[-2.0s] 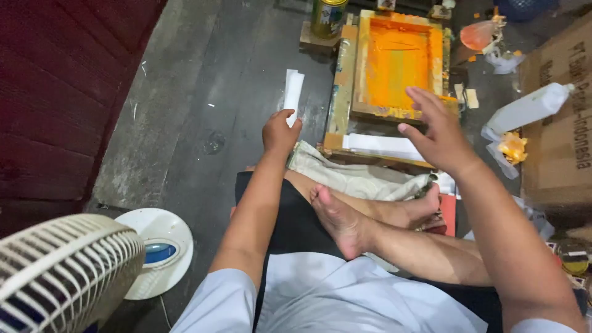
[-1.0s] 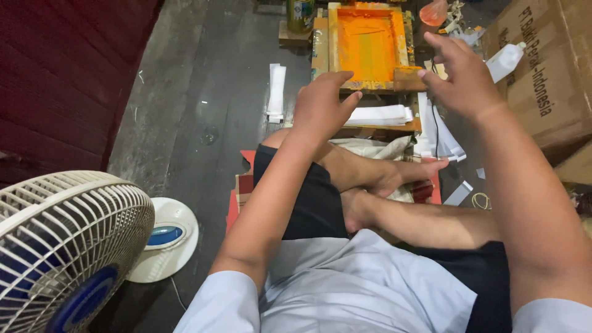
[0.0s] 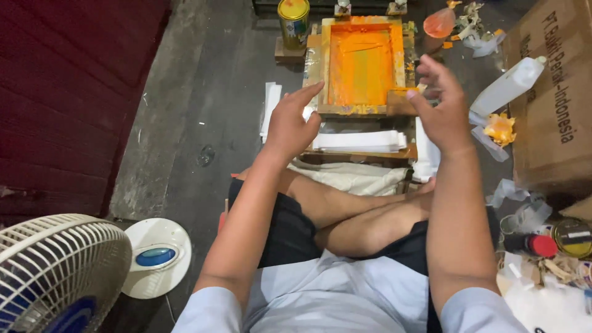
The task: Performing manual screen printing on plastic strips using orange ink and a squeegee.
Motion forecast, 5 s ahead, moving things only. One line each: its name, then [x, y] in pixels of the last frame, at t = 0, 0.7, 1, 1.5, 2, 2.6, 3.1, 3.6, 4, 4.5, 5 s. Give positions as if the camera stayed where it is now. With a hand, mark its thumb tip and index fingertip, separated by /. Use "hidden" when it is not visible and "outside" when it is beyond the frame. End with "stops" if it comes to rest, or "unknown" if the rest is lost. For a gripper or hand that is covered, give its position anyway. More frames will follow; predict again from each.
translucent plastic strip: hidden hidden hidden hidden hidden [345, 140] [349, 126] [355, 111] [352, 108] [351, 103] [343, 95]
left hand: [314, 116]/[321, 84] [323, 117]/[328, 107] [326, 114]/[329, 101] [317, 126]/[323, 111] [313, 144]/[318, 128] [309, 145]/[310, 137] [311, 126]/[309, 126] [313, 110]/[313, 106] [310, 107]/[308, 102] [305, 101]/[304, 95] [311, 102]/[315, 92]
right hand: [412, 97]/[423, 59] [392, 130]/[386, 111] [380, 148]/[375, 135] [376, 149]/[373, 135] [376, 149]/[374, 135] [378, 143]/[376, 135] [387, 128]/[384, 125] [393, 107]/[395, 99] [392, 113]/[394, 110] [393, 107]/[392, 106] [382, 108]/[383, 104]

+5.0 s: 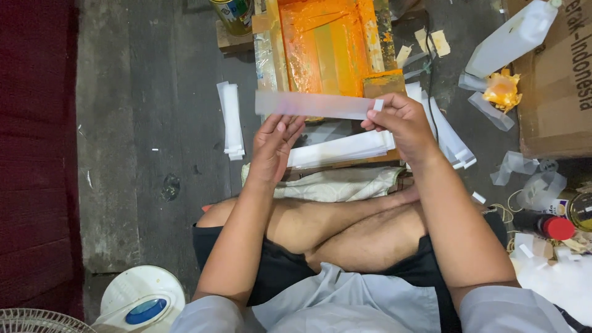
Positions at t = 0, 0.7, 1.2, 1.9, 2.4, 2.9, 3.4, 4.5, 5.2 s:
translucent plastic strip: [319, 105] [292, 119] [304, 138] [315, 119] [335, 117] [354, 124] [365, 135] [334, 109] [332, 112]
left hand: [282, 126]/[284, 108] [310, 129]/[309, 109] [322, 135]/[330, 123] [269, 117]/[273, 105] [278, 120]/[282, 109] [293, 125]/[300, 112] [319, 135]/[318, 120] [277, 119]/[278, 105] [282, 116]/[274, 123]
right hand: [370, 114]/[371, 107] [336, 145]/[335, 138] [336, 143]/[336, 139] [370, 120]/[369, 114] [378, 108]/[370, 103] [347, 126]/[338, 115] [318, 141]/[318, 132] [377, 99]/[382, 95] [379, 108]/[381, 99]

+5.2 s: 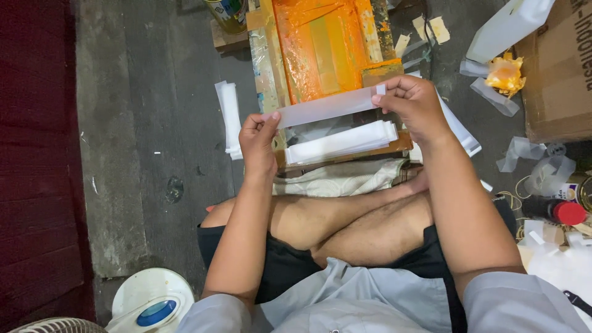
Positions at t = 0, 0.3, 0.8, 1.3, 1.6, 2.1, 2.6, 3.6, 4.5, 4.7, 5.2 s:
translucent plastic strip: [327, 106] [332, 105] [330, 113] [328, 121] [329, 124] [320, 129] [314, 135] [319, 105] [335, 108] [349, 108] [361, 108]
left hand: [277, 113]/[270, 120] [278, 113]/[275, 118] [280, 122]/[281, 118] [282, 133]/[271, 126] [281, 136]/[274, 126] [308, 145]/[302, 126] [349, 136]/[349, 115] [271, 112]/[277, 103] [278, 118]/[286, 111] [291, 120]/[298, 107] [305, 126]/[308, 114]
right hand: [374, 100]/[376, 90] [378, 100]/[377, 90] [388, 99]/[381, 97] [380, 122]/[378, 102] [382, 122]/[378, 111] [379, 124]/[375, 114] [350, 131]/[347, 123] [371, 98]/[369, 91] [344, 104]/[341, 100] [322, 116]/[323, 112] [307, 126]/[313, 116]

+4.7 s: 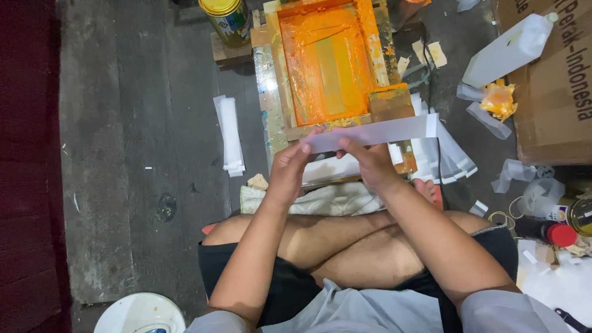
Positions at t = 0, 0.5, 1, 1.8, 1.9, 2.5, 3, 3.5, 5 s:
translucent plastic strip: [369, 134] [381, 135] [349, 128] [326, 123] [326, 123] [326, 122] [328, 121] [331, 121] [302, 143]
left hand: [310, 145]/[316, 131] [322, 150]/[325, 138] [289, 139]/[297, 139] [271, 131]/[277, 137] [271, 131]/[276, 138] [272, 131]/[276, 137] [275, 132]/[279, 136] [278, 132]/[280, 132] [271, 132]/[253, 108]
right hand: [340, 141]/[340, 137] [325, 151]/[330, 140] [354, 128]/[359, 125] [370, 115]/[374, 112] [372, 115]/[375, 113] [372, 115]/[374, 112] [373, 115]/[377, 112] [375, 116]/[379, 114] [328, 171]/[319, 147]

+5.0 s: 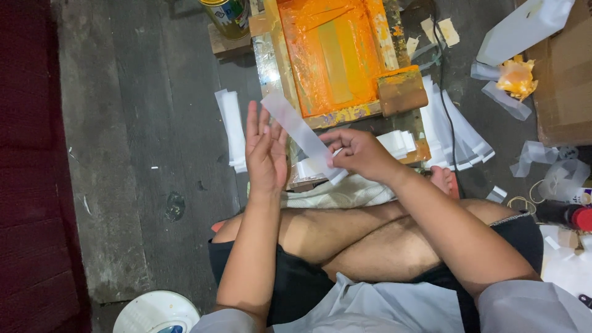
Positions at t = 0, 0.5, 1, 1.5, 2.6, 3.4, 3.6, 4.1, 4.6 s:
translucent plastic strip: [303, 135] [322, 110] [326, 119] [321, 110] [351, 136] [349, 116] [368, 107] [364, 106] [341, 92]
wooden screen frame with orange ink: [330, 51] [330, 51] [330, 51] [330, 51] [334, 17] [340, 12] [337, 14] [335, 15] [332, 17]
wooden squeegee: [402, 91] [402, 91] [402, 91] [402, 91] [433, 37] [470, 21] [461, 18] [442, 20] [434, 23]
left hand: [270, 126]/[251, 101] [314, 142]/[307, 114] [327, 149]/[321, 128] [323, 148]/[319, 127] [331, 164]/[338, 153] [339, 136]/[337, 119] [339, 133]/[336, 116] [343, 140]/[344, 123] [349, 139]/[342, 118]
right hand: [331, 164]/[321, 139] [335, 147]/[333, 138] [337, 145]/[337, 136] [361, 123]/[364, 91] [390, 64]/[410, 26] [394, 55]/[415, 10] [392, 55]/[411, 10] [391, 59]/[408, 16] [389, 60]/[405, 20]

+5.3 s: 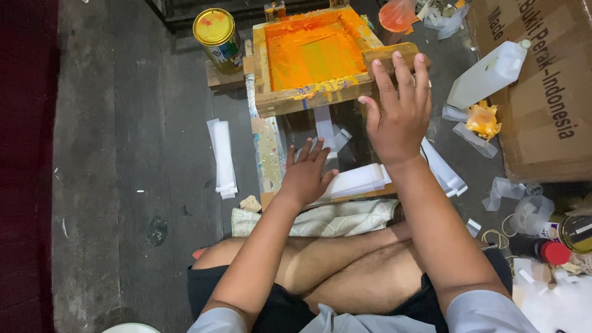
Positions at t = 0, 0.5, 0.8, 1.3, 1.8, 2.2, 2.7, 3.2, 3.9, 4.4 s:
translucent plastic strip: [324, 123] [329, 152] stops
wooden screen frame with orange ink: [314, 58] [314, 59] [314, 59] [315, 62] [319, 74] [318, 79] [321, 83] stops
wooden squeegee: [391, 60] [391, 60] [390, 62] [388, 70] [379, 101] [375, 113] [372, 125] [372, 126] [318, 69] [314, 85]
left hand: [334, 172]/[326, 149] [333, 169]/[327, 147] [306, 141]/[275, 125] [298, 135]/[260, 112] [309, 140]/[262, 110] [312, 153]/[267, 113] [314, 161]/[273, 121] [307, 165]/[269, 117] [310, 163]/[275, 120] [309, 162]/[277, 122]
right hand: [365, 95]/[376, 62] [365, 96]/[375, 63] [365, 98]/[374, 66] [361, 105]/[371, 72] [361, 131]/[369, 91] [362, 142]/[363, 94] [362, 151]/[356, 101] [370, 147]/[358, 114] [325, 74]/[309, 61] [322, 92]/[301, 75]

